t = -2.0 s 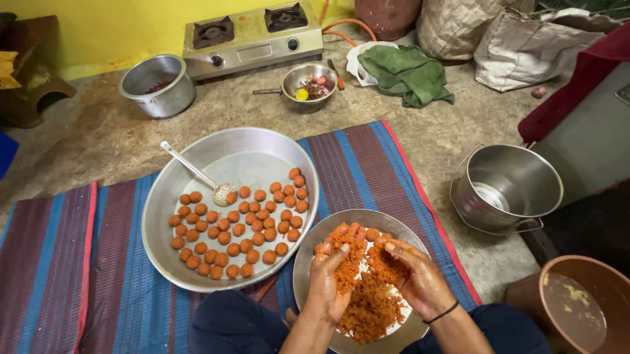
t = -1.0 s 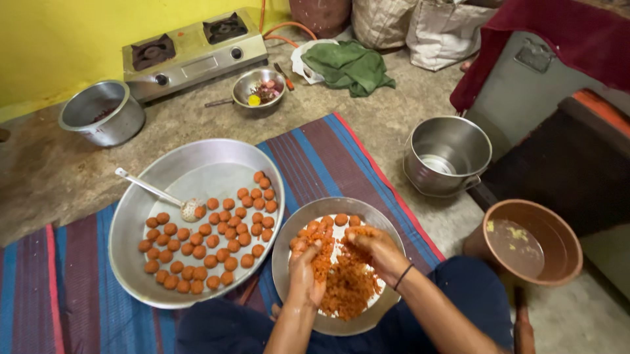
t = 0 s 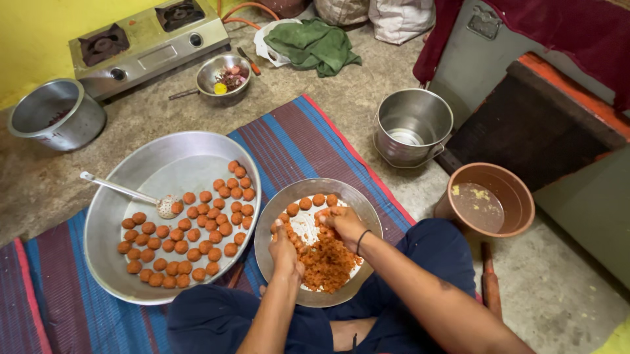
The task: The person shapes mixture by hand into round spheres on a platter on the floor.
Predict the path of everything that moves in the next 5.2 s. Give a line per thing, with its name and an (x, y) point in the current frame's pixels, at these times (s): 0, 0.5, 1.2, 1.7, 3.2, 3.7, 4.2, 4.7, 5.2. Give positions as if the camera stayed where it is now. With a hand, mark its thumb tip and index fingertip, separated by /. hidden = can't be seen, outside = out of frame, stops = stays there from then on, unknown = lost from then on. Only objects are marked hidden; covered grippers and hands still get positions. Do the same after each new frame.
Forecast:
crumbly orange mixture: (325, 261) (324, 262) (316, 264) (321, 266) (311, 258) (309, 260) (305, 259) (311, 259) (313, 257)
left hand: (277, 221)/(291, 222) (281, 223)/(292, 229) (299, 242)/(293, 234) (303, 249)/(293, 245) (286, 233)/(298, 234) (292, 236)/(301, 238) (279, 238)/(294, 242) (285, 240)/(297, 242) (280, 241)/(297, 236)
right hand: (320, 218)/(318, 216) (313, 213)/(320, 229) (319, 236)/(313, 229) (328, 246)/(332, 242) (318, 219)/(321, 236) (323, 237)/(319, 240) (317, 228)/(310, 230) (326, 219)/(331, 236) (333, 221)/(329, 233)

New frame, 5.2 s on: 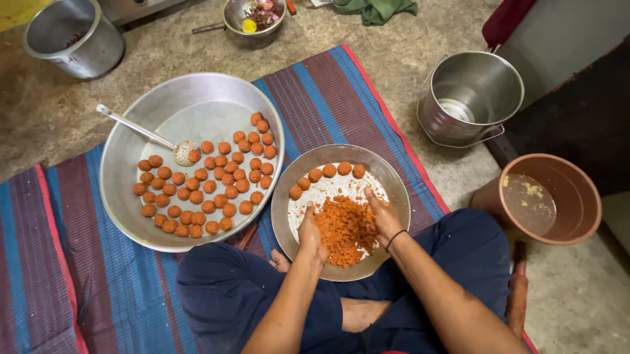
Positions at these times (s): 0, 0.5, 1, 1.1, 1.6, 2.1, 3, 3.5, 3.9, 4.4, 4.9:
left hand: (310, 206)/(328, 203) (319, 205)/(329, 214) (320, 206)/(325, 214) (322, 209)/(328, 213) (317, 207)/(325, 209) (317, 204)/(324, 214) (318, 208)/(328, 209) (317, 207)/(331, 206) (318, 203)/(322, 216) stops
right hand: (369, 192)/(363, 204) (371, 199)/(365, 206) (370, 197)/(368, 209) (370, 197)/(366, 206) (367, 194)/(372, 210) (366, 198)/(364, 207) (373, 195)/(365, 198) (371, 201)/(368, 204) (368, 189)/(373, 213) stops

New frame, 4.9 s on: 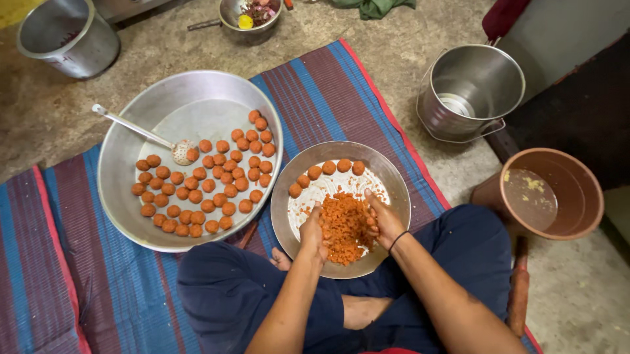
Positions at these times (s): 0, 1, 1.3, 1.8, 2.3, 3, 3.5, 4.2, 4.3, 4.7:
orange mixture ball: hidden hidden hidden (316, 227) (333, 232) (325, 231) (319, 230) (316, 226) (319, 231) (312, 223)
orange mixture ball: (372, 218) (345, 211) (370, 212) (370, 215) (352, 209) (376, 206) (376, 214) (374, 218) (376, 223) (378, 208)
left hand: (318, 201)/(323, 214) (321, 198)/(338, 203) (315, 204)/(318, 221) (311, 201)/(316, 217) (339, 208)/(344, 220) (327, 220)/(331, 217) (322, 208)/(326, 215) (308, 203)/(315, 218) (308, 205)/(317, 225) (308, 204)/(314, 209)
right hand: (369, 194)/(372, 211) (345, 221)/(336, 204) (363, 186)/(372, 208) (371, 191)/(371, 207) (351, 221)/(348, 203) (363, 209)/(368, 215) (362, 215)/(365, 218) (373, 199)/(371, 209) (376, 194)/(381, 213) (377, 192)/(371, 201)

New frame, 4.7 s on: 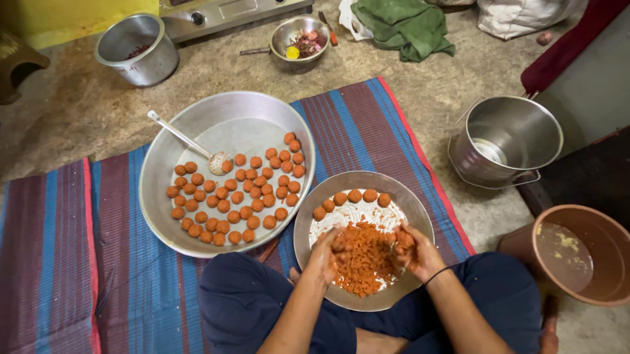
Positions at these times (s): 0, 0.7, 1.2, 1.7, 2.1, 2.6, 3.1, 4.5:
crumbly orange mixture: (364, 259) (364, 259) (364, 259) (364, 259) (364, 259) (364, 259) (364, 259) (365, 231)
orange mixture ball: (337, 246) (342, 252) (339, 253) (338, 255) (341, 253) (338, 251) (340, 252) (317, 220)
orange mixture ball: (405, 240) (400, 251) (400, 249) (404, 245) (408, 246) (399, 244) (399, 245) (399, 200)
left hand: (336, 226)/(341, 232) (341, 225)/(342, 244) (339, 226)/(339, 243) (337, 229)/(339, 245) (341, 227)/(342, 243) (339, 226)/(341, 240) (337, 230)/(340, 246) (353, 233)/(361, 231)
right hand: (406, 223)/(399, 232) (394, 227)/(403, 247) (399, 223)/(401, 242) (407, 220)/(403, 236) (408, 221)/(411, 240) (397, 222)/(397, 241) (395, 222)/(398, 240) (369, 237)/(362, 234)

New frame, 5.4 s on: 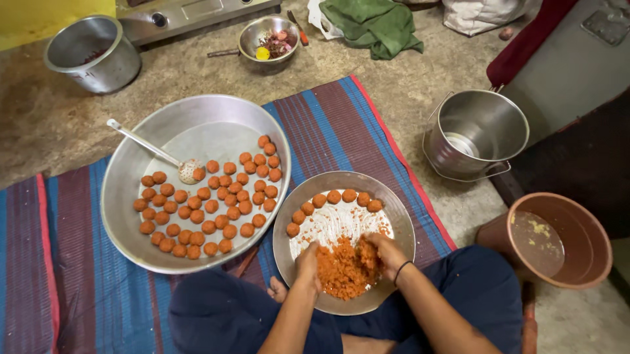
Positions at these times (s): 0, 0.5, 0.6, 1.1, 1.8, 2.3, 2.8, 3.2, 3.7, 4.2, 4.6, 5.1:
crumbly orange mixture: (345, 268) (345, 262) (346, 261) (352, 261) (361, 257) (360, 257) (361, 260) (356, 256) stops
left hand: (317, 241)/(322, 241) (319, 238)/(318, 245) (319, 235)/(314, 237) (327, 235)/(324, 238) (345, 226)/(354, 226) (347, 226)/(356, 229) (332, 219)/(335, 241) (331, 231)/(338, 235) (327, 220)/(340, 226) (327, 216)/(331, 236) (329, 223)/(338, 229) (331, 232)/(342, 231)
right hand: (365, 229)/(359, 237) (379, 222)/(384, 218) (377, 214)/(381, 212) (384, 206)/(384, 205) (378, 222)/(369, 230) (377, 219)/(369, 227) (380, 215)/(378, 231) (380, 215)/(386, 237) (382, 223)/(377, 230) (385, 217)/(378, 223) (377, 221)/(371, 232) (374, 223)/(369, 232)

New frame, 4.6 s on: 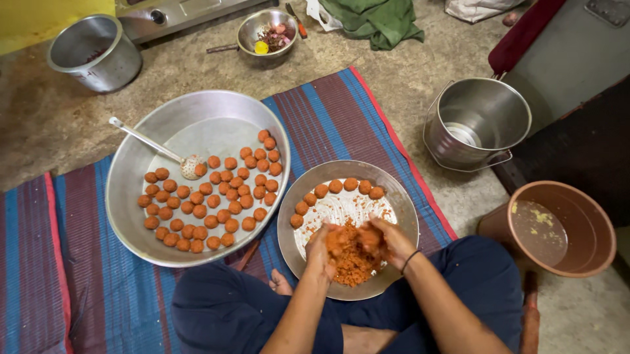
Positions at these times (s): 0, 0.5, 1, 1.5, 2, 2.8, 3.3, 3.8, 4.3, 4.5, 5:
crumbly orange mixture: (352, 254) (353, 254) (353, 253) (350, 252) (348, 254) (347, 256) (346, 256) (350, 253) (348, 255) (345, 255) (345, 243)
left hand: (325, 220)/(335, 226) (328, 230)/(339, 228) (323, 223)/(330, 243) (324, 226)/(335, 236) (323, 228)/(336, 229) (325, 231)/(334, 232) (321, 229)/(336, 234) (317, 220)/(331, 229) (321, 230)/(330, 228) (312, 225)/(322, 239) (365, 242)/(360, 250)
right hand: (373, 217)/(368, 228) (371, 219)/(366, 229) (365, 217)/(369, 236) (368, 212)/(375, 232) (369, 223)/(362, 231) (368, 222)/(365, 229) (364, 218)/(353, 224) (382, 217)/(367, 222) (374, 214)/(373, 231) (370, 213)/(360, 227) (377, 202)/(358, 210)

